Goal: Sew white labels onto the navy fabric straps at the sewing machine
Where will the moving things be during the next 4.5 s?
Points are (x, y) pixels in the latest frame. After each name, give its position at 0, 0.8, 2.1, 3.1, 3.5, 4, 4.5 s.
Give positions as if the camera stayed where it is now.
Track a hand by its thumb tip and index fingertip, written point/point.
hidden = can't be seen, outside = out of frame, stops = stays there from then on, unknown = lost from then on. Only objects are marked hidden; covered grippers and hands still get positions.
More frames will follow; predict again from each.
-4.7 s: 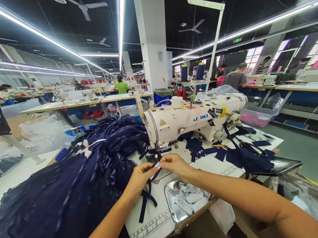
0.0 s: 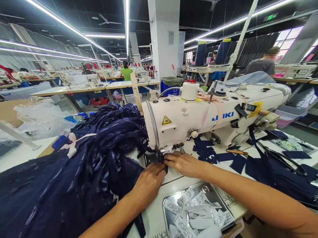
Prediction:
navy fabric strap: (163, 165) (164, 161) (153, 157) (155, 156) (155, 156) (154, 154) (150, 158)
small navy fabric piece: (165, 166) (166, 163) (160, 158) stops
left hand: (160, 176)/(165, 178) (160, 172)/(166, 172) (143, 164)/(152, 155) (152, 171)/(163, 166) (151, 171)/(163, 166) (151, 166)/(161, 161) (149, 165)/(151, 158)
right hand: (173, 165)/(165, 164) (173, 161)/(164, 158) (168, 170)/(162, 163) (171, 166)/(164, 164) (171, 165)/(164, 163) (168, 169)/(163, 159) (168, 166)/(168, 156)

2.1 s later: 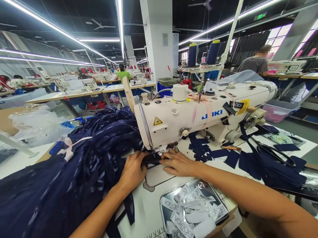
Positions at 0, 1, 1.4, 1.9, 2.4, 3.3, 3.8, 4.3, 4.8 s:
small navy fabric piece: (157, 159) (159, 158) (158, 158) (158, 159) (159, 159) (160, 159) (160, 159) (161, 160) (163, 157)
left hand: (140, 165)/(149, 156) (149, 172)/(160, 167) (149, 172)/(160, 166) (148, 166)/(158, 161) (146, 165)/(148, 159) (151, 160)/(152, 156) (152, 157)/(152, 156) (148, 158)/(149, 158) (141, 182)/(141, 189)
right hand: (165, 170)/(159, 163) (168, 165)/(161, 164) (167, 164)/(161, 163) (165, 168)/(160, 159) (165, 166)/(165, 156) (171, 165)/(169, 167) (167, 166)/(167, 168) (172, 159)/(169, 160) (171, 160)/(171, 158)

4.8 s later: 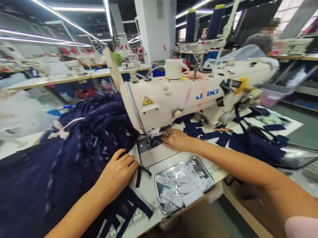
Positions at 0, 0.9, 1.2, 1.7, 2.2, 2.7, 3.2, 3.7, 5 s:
navy fabric strap: (141, 169) (150, 156) (142, 155) (139, 157) (142, 162) (144, 161) (154, 144) (144, 155) (155, 155)
white brand label: hidden (170, 173) (169, 153) (142, 155) (144, 155) (149, 157) (147, 152) (145, 147) (152, 152)
small navy fabric piece: hidden hidden hidden hidden hidden hidden (186, 120) (163, 140) (158, 154)
left hand: (135, 164)/(136, 170) (156, 155)/(156, 157) (152, 151)/(149, 157) (144, 149)/(148, 153) (150, 153)/(150, 154) (152, 158)/(149, 160) (155, 148)/(158, 151) (149, 146)/(147, 148) (154, 159)/(155, 158)
right hand: (165, 144)/(165, 142) (173, 169)/(174, 171) (172, 147)/(175, 148) (145, 146)/(150, 147) (147, 148)/(150, 148) (163, 147)/(163, 142) (189, 125)/(186, 125) (175, 143)/(172, 144) (160, 151)/(161, 155)

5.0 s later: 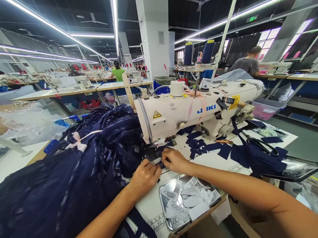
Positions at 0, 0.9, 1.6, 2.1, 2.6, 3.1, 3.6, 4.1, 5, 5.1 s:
navy fabric strap: (159, 165) (155, 167) (157, 155) (158, 154) (157, 152) (147, 152) stops
small navy fabric piece: (162, 164) (158, 167) (160, 157) (161, 156) (161, 152) (155, 153) stops
left hand: (159, 169)/(159, 168) (155, 171)/(153, 174) (153, 167)/(159, 169) (155, 164)/(161, 164) (155, 161)/(161, 163) (136, 160)/(146, 152) (155, 156)/(157, 156) (153, 162)/(159, 159) (146, 163)/(157, 157) (144, 161)/(156, 156)
right hand: (164, 161)/(164, 165) (168, 173)/(166, 173) (168, 156)/(159, 155) (167, 154)/(158, 152) (167, 152)/(159, 151) (163, 165)/(158, 157) (163, 160)/(158, 157) (164, 159)/(159, 158) (162, 162)/(157, 154) (163, 162)/(157, 153)

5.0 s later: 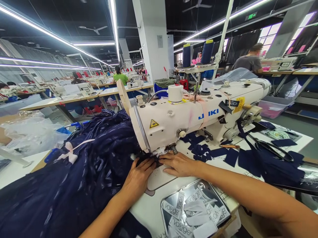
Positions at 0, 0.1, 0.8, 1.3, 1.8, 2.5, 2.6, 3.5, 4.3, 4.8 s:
bundle of navy straps tied with pink ribbon: (72, 175) (72, 175) (72, 175) (72, 175) (72, 175) (72, 175) (56, 192) (38, 203) (33, 217) (74, 210)
navy fabric strap: (150, 159) (149, 159) (149, 158) (152, 159) (152, 158) (146, 160) (125, 160) hidden hidden hidden
small navy fabric piece: (157, 161) (157, 162) (160, 160) (161, 160) (159, 162) (163, 161) (163, 161) (167, 161) hidden hidden
navy fabric strap: hidden hidden hidden hidden hidden hidden hidden hidden (118, 206) (164, 217)
left hand: (146, 173)/(158, 166) (145, 171)/(157, 165) (148, 165)/(150, 159) (148, 164)/(152, 158) (149, 161)/(152, 159) (143, 165)/(145, 161) (122, 163)/(126, 159) outside (106, 202)/(117, 199) (165, 209)/(163, 213)
right hand: (164, 172)/(158, 162) (164, 171)/(158, 162) (171, 170)/(169, 165) (171, 164)/(170, 168) (169, 167)/(167, 169) (173, 157)/(171, 161) (171, 160)/(171, 161) (127, 181)/(128, 186) (118, 169)/(121, 164) (125, 151)/(124, 148)

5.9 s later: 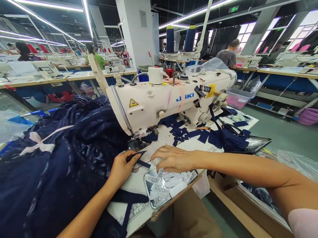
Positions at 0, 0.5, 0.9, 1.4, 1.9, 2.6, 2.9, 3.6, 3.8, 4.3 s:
navy fabric strap: (138, 159) (134, 161) (130, 169) (130, 171) (124, 174) (129, 171) (130, 172) (140, 154) (141, 155) (139, 157)
white brand label: (162, 172) (169, 165) (130, 167) (133, 160) (131, 162) (134, 161) (134, 164) (136, 158) (137, 156) (138, 153)
small navy fabric piece: hidden hidden hidden hidden hidden hidden hidden (170, 123) (156, 147) (144, 151)
left hand: (142, 154)/(140, 158) (139, 156)/(137, 158) (137, 157)/(136, 160) (137, 159)/(137, 162) (135, 159)/(134, 164) (139, 161)/(137, 163) (138, 163)/(135, 168) (137, 158)/(138, 163) (139, 159)/(138, 162) (137, 160)/(136, 165)
right hand: (164, 172)/(160, 171) (172, 158)/(169, 162) (138, 161)/(135, 156) (141, 153)/(135, 151) (130, 160)/(139, 158) (136, 159)/(141, 159) (145, 154)/(147, 152) (174, 126)/(170, 125) (162, 139)/(157, 141) (145, 154)/(145, 150)

